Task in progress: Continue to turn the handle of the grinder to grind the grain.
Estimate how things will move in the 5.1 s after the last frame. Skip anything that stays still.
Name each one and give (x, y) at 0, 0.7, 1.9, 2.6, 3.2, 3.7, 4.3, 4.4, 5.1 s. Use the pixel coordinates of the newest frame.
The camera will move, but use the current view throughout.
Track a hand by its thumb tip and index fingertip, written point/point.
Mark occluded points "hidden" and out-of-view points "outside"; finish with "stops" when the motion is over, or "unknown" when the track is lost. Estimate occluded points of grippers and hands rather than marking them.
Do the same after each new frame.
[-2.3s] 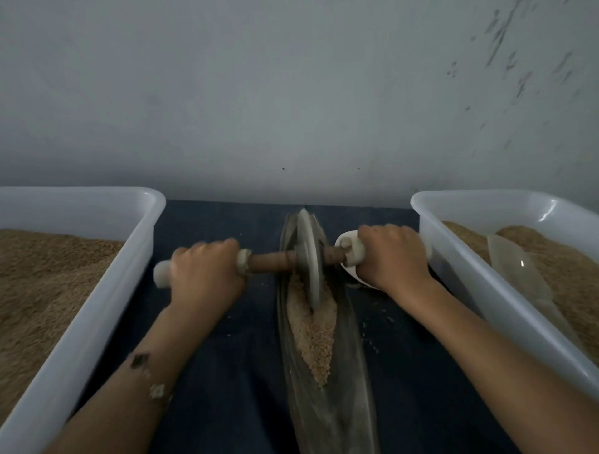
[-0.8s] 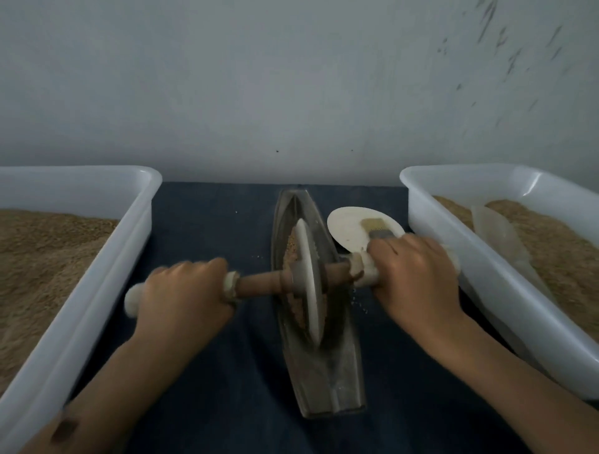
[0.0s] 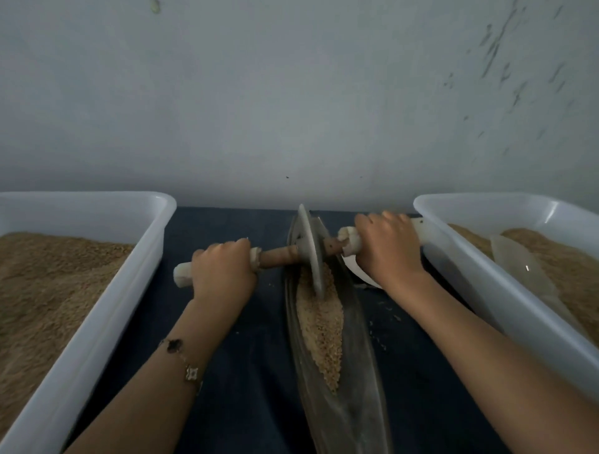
metal grinding wheel with wooden handles: (310, 250) (323, 278) (307, 250) (327, 302) (329, 299) (330, 278) (340, 312) (351, 336) (314, 236)
left hand: (247, 260)/(244, 259) (262, 269)/(254, 272) (252, 254)/(249, 254) (264, 295)/(254, 300) (258, 294)/(250, 304) (262, 270)/(260, 276) (269, 312)/(261, 316) (257, 363)/(257, 350) (260, 241)/(260, 238)
right hand: (374, 247)/(367, 241) (376, 281)/(378, 275) (374, 240)/(364, 235) (381, 296)/(388, 297) (396, 307)/(395, 295) (379, 280)/(380, 274) (406, 332)/(404, 319) (412, 354)/(416, 342) (376, 233)/(369, 233)

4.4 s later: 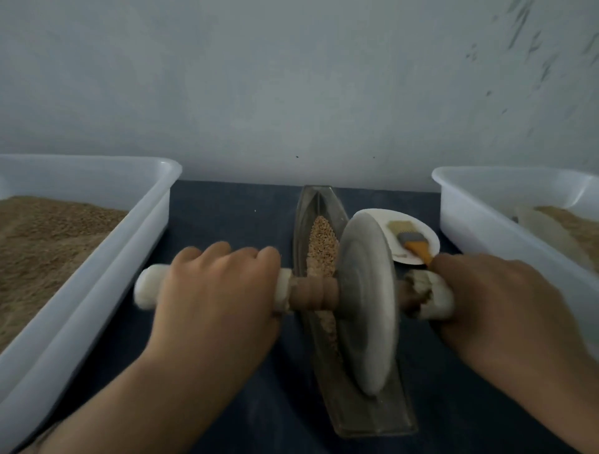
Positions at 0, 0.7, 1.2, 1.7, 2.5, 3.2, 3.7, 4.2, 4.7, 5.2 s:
metal grinding wheel with wooden handles: (365, 298) (325, 204) (375, 305) (321, 205) (344, 261) (350, 279) (321, 231) (348, 261) (338, 255) (337, 235)
left hand: (263, 323)/(263, 303) (268, 208)/(268, 204) (276, 280)/(262, 277) (267, 208)/(264, 209) (273, 247)/(261, 249) (263, 266)/(249, 269) (257, 233)/(251, 234) (260, 256)/(255, 254) (266, 248)/(254, 248) (266, 225)/(261, 226)
right hand: (430, 323)/(437, 306) (391, 202)/(384, 201) (420, 310)/(426, 302) (402, 202)/(393, 201) (406, 269)/(404, 256) (442, 308)/(433, 278) (419, 232)/(410, 220) (418, 274)/(414, 264) (423, 268)/(423, 256) (411, 243)/(410, 238)

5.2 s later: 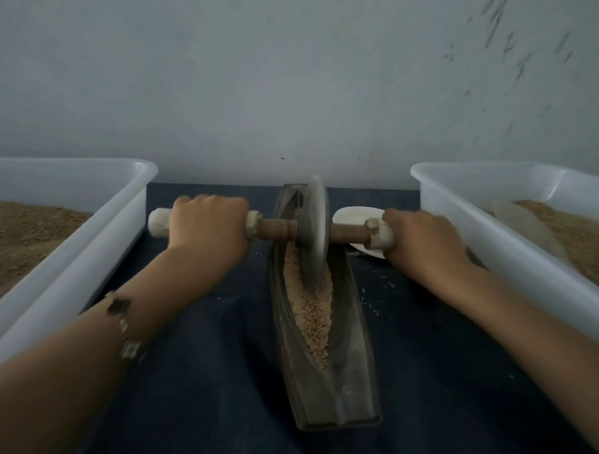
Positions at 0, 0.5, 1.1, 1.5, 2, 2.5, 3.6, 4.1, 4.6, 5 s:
metal grinding wheel with wooden handles: (314, 231) (319, 271) (314, 249) (315, 277) (319, 231) (328, 284) (317, 274) (317, 227) (325, 286) (298, 207)
left hand: (243, 223)/(236, 224) (237, 265)/(219, 267) (243, 256)/(225, 253) (219, 302)/(206, 299) (246, 221)/(240, 215) (224, 303)/(228, 287) (245, 286)/(224, 287) (259, 217)/(253, 213) (234, 308)/(223, 295) (242, 217)/(238, 213)
right hand: (390, 238)/(388, 233) (420, 286)/(416, 272) (400, 255)/(406, 246) (434, 270)/(428, 263) (398, 242)/(400, 239) (410, 319)/(412, 292) (402, 292)/(403, 277) (370, 234)/(372, 229) (412, 313)/(412, 287) (374, 193)/(363, 189)

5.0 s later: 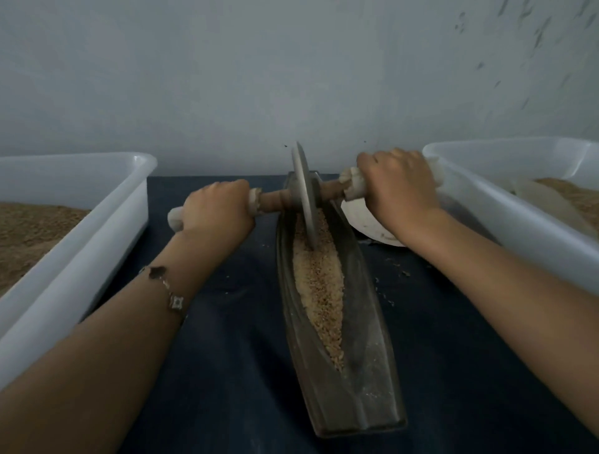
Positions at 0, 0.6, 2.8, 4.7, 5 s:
metal grinding wheel with wooden handles: (304, 195) (347, 287) (329, 272) (327, 270) (323, 270)
left hand: (246, 208)/(242, 204) (234, 297)/(215, 289) (243, 276)/(224, 271) (223, 286)/(210, 284) (229, 281)/(215, 278)
right hand: (385, 177)/(373, 173) (437, 299)/(436, 284) (424, 282)/(409, 257) (431, 268)/(428, 253) (428, 265)/(421, 249)

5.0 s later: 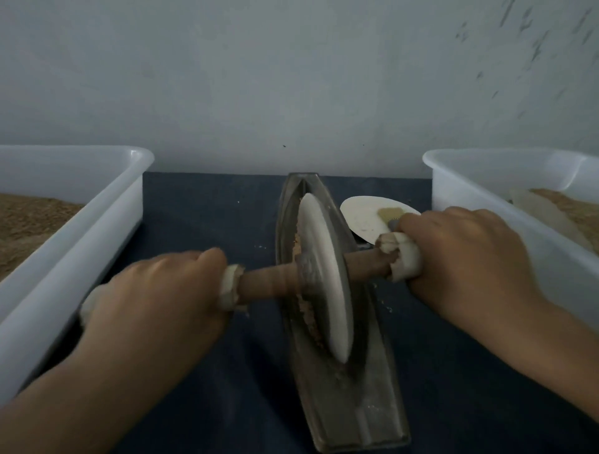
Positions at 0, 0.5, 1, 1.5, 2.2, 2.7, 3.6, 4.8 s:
metal grinding wheel with wooden handles: (323, 274) (310, 219) (343, 286) (305, 212) (324, 247) (330, 247) (317, 217) (325, 227)
left hand: (226, 283)/(212, 280) (233, 224)/(228, 226) (209, 325)/(200, 306) (231, 224)/(227, 227) (218, 264)/(219, 258) (222, 256)/(221, 247) (232, 216)/(231, 215) (231, 221)/(228, 219)
right hand: (428, 273)/(421, 257) (396, 215)/(389, 210) (434, 289)/(435, 277) (392, 199)/(381, 195) (404, 255)/(404, 243) (409, 263)/(411, 248) (395, 221)/(395, 218) (398, 238)/(402, 231)

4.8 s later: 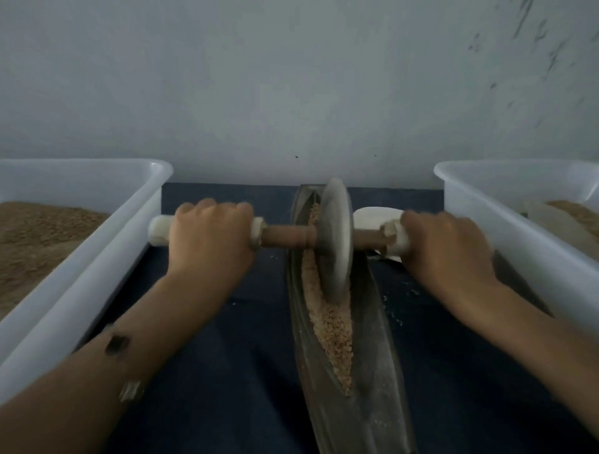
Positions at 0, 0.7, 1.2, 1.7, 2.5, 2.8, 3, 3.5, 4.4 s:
metal grinding wheel with wooden handles: (335, 239) (331, 221) (325, 239) (334, 272) (325, 292) (338, 273) (326, 237) (333, 280) (318, 231)
left hand: (244, 232)/(241, 230) (241, 224)/(240, 222) (233, 236)/(232, 242) (222, 284)/(217, 283) unknown
right hand: (409, 250)/(412, 243) (408, 218)/(404, 217) (422, 237)/(418, 234) (444, 279)/(437, 258) (476, 287)/(468, 271) (445, 287)/(440, 269) (418, 228)/(417, 227) (466, 278)/(455, 260) (430, 221)/(417, 212)

